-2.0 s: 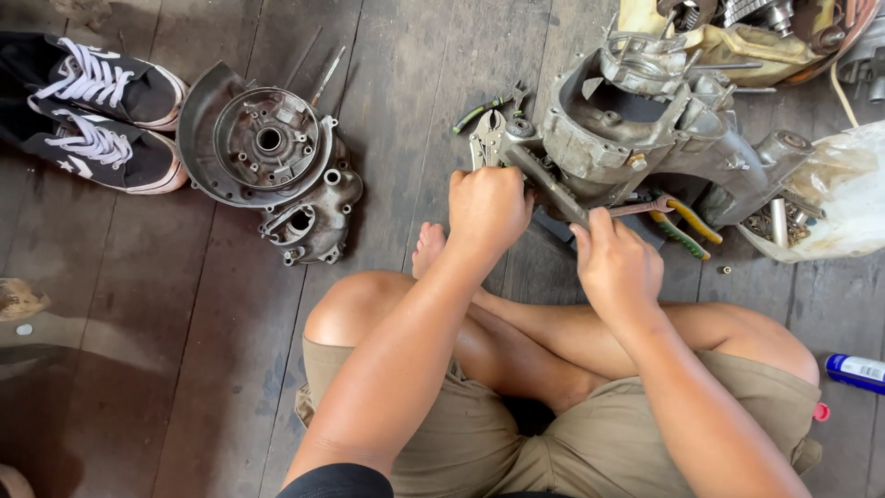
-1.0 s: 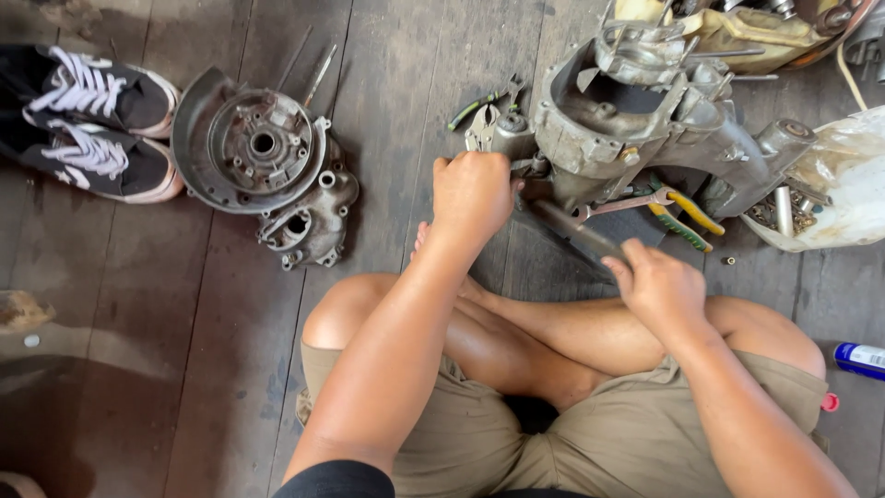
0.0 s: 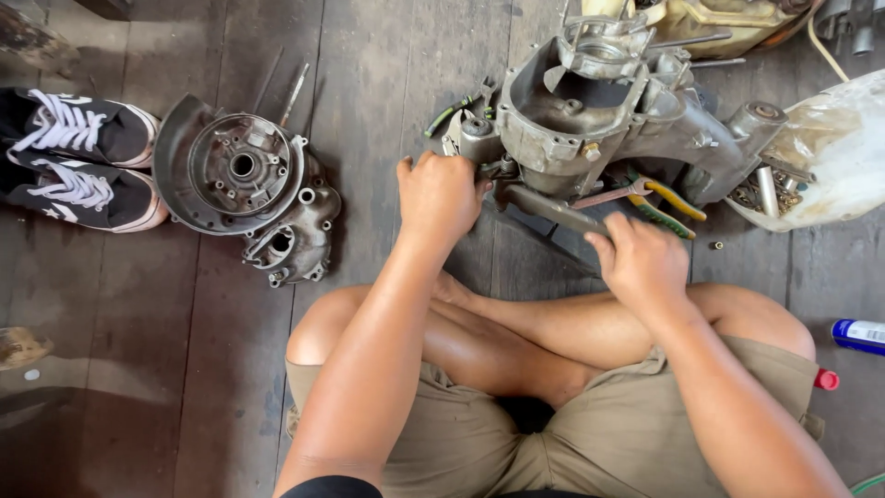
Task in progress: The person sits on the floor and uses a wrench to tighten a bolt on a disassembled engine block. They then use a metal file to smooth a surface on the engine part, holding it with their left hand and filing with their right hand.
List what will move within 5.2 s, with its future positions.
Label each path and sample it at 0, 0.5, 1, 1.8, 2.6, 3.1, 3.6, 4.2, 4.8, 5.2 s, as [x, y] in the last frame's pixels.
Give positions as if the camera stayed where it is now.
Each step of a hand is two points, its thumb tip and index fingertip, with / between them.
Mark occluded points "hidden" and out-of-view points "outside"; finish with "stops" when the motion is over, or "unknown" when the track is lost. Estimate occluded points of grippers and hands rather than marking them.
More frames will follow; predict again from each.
flat metal file: [564, 216] [569, 214] [569, 218] [567, 218] [571, 214] [584, 212] [579, 212] [584, 214] [595, 204] [646, 186]
right hand: [591, 242]/[614, 239] [601, 232]/[621, 222] [594, 227]/[615, 228] [588, 231]/[621, 224] [597, 229]/[632, 212] [605, 225]/[647, 209] [604, 234]/[644, 221] [610, 221]/[638, 206] [617, 213]/[642, 214] [633, 228]/[627, 233]

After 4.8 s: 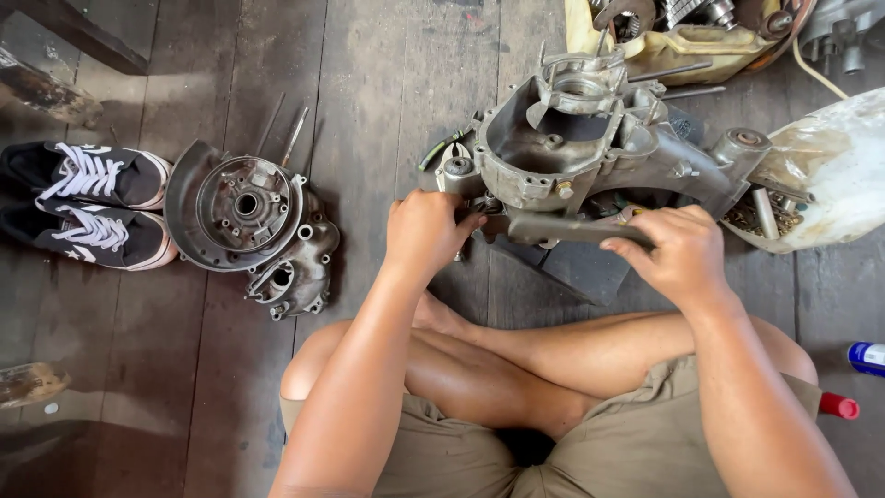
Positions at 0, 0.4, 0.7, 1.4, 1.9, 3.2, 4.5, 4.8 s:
flat metal file: [584, 231] [630, 212] [576, 253] [561, 206] [617, 289] [584, 238] [554, 279] [600, 270]
left hand: [475, 222]/[458, 218] [474, 224]/[457, 219] [473, 223]/[457, 219] [470, 219]/[455, 223] [468, 214]/[455, 219] [464, 221]/[450, 221] [463, 228]/[442, 233] [464, 225]/[441, 229]
right hand: [605, 239]/[631, 239] [620, 256]/[615, 260] [571, 295]/[568, 280] [532, 256]/[542, 254] [567, 328]/[578, 313] [533, 266]/[573, 260] [534, 283]/[536, 277] [595, 272]/[582, 269]

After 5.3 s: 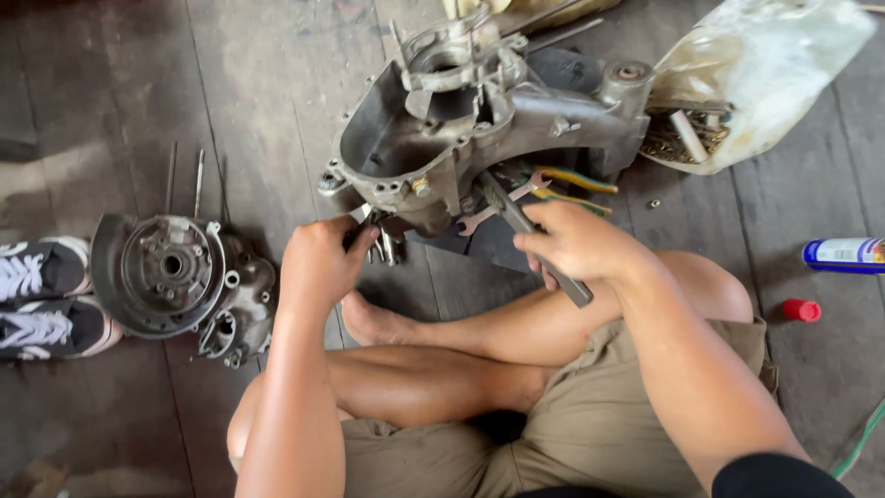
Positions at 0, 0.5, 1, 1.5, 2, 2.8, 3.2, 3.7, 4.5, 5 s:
flat metal file: [530, 235] [526, 236] [517, 227] [510, 222] [506, 232] [509, 250] [511, 247] [512, 240] [506, 240] [514, 246]
right hand: [514, 236]/[527, 255] [514, 235]/[505, 231] [502, 216]/[486, 203] [488, 217]/[475, 189] [501, 239]/[496, 214] [510, 260]/[505, 243] [509, 257]/[506, 235] [504, 241]/[493, 217] [501, 249]/[496, 238] [504, 251]/[501, 233]

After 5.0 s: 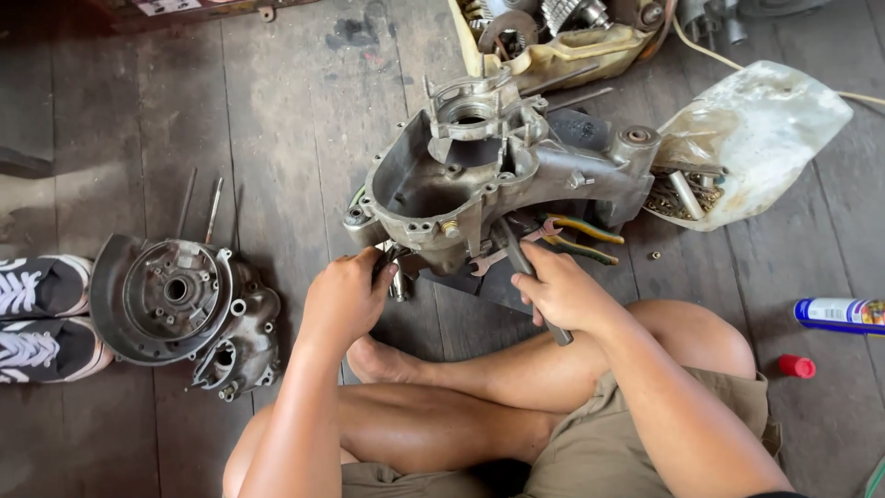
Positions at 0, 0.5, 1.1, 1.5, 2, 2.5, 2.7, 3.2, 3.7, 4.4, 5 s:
flat metal file: [530, 277] [532, 274] [530, 278] [543, 276] [547, 273] [536, 279] [534, 278] [533, 283] [524, 299] [525, 283] [533, 280]
left hand: [386, 273]/[378, 269] [385, 271]/[378, 270] [389, 268]/[383, 269] [394, 268]/[386, 271] [392, 264]/[385, 268] [396, 268]/[389, 269] [396, 268]/[389, 270] [395, 269]/[389, 270] [401, 266]/[396, 263] [398, 267]/[394, 269] [399, 271]/[394, 272]
right hand: [521, 281]/[516, 264] [525, 282]/[516, 275] [519, 287]/[520, 277] [530, 285]/[524, 253] [535, 279]/[523, 248] [526, 280]/[521, 253] [523, 278]/[521, 252] [533, 285]/[531, 256] [520, 311]/[526, 279] [520, 285]/[520, 248] [522, 282]/[522, 246]

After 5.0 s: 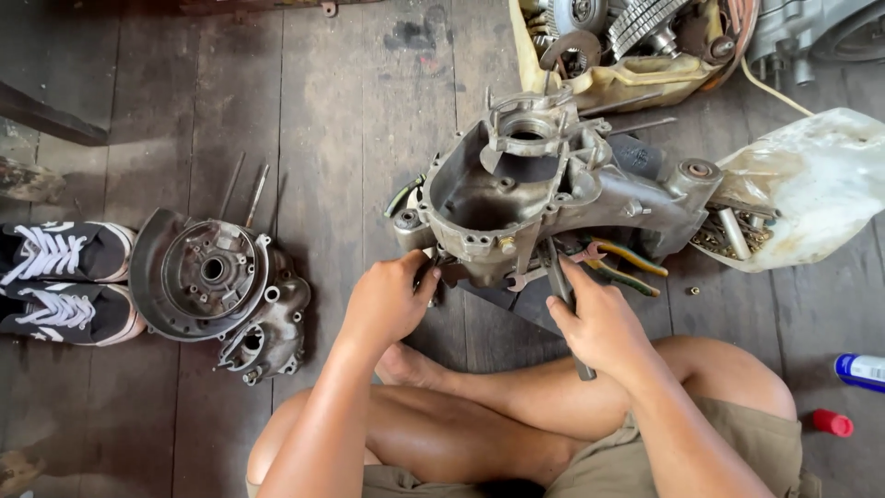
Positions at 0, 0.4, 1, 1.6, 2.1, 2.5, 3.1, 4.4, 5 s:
flat metal file: [566, 302] [564, 306] [564, 302] [559, 299] [563, 291] [555, 286] [553, 299] [556, 296] [560, 298]

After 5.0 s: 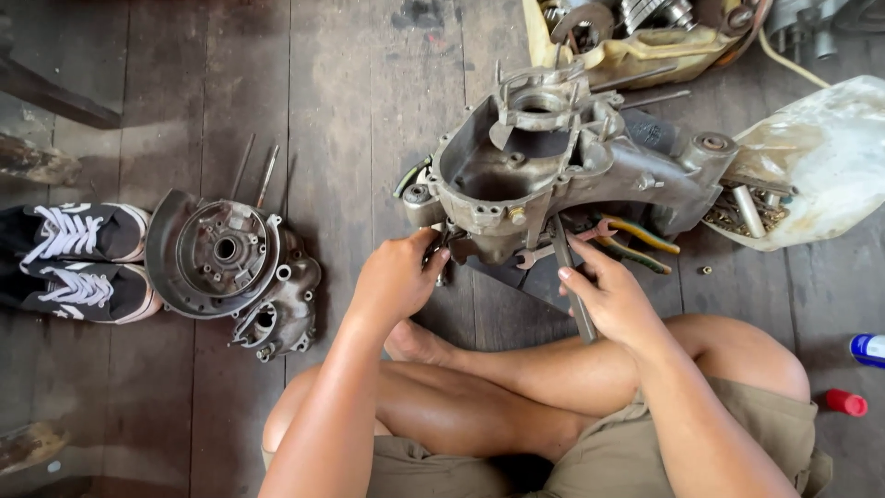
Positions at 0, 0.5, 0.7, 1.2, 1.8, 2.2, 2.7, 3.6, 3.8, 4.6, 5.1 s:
flat metal file: [571, 277] [570, 271] [566, 272] [574, 280] [570, 280] [574, 276] [574, 289] [563, 303] [541, 255] [588, 222] [586, 244]
right hand: [561, 273]/[562, 244] [564, 267]/[564, 239] [564, 268]/[562, 243] [569, 270]/[568, 243] [566, 275]/[567, 246] [570, 273]/[568, 244] [563, 282]/[567, 245] [568, 363]/[588, 311] [569, 278]/[574, 235] [598, 246]/[619, 232] [628, 265]/[624, 239]

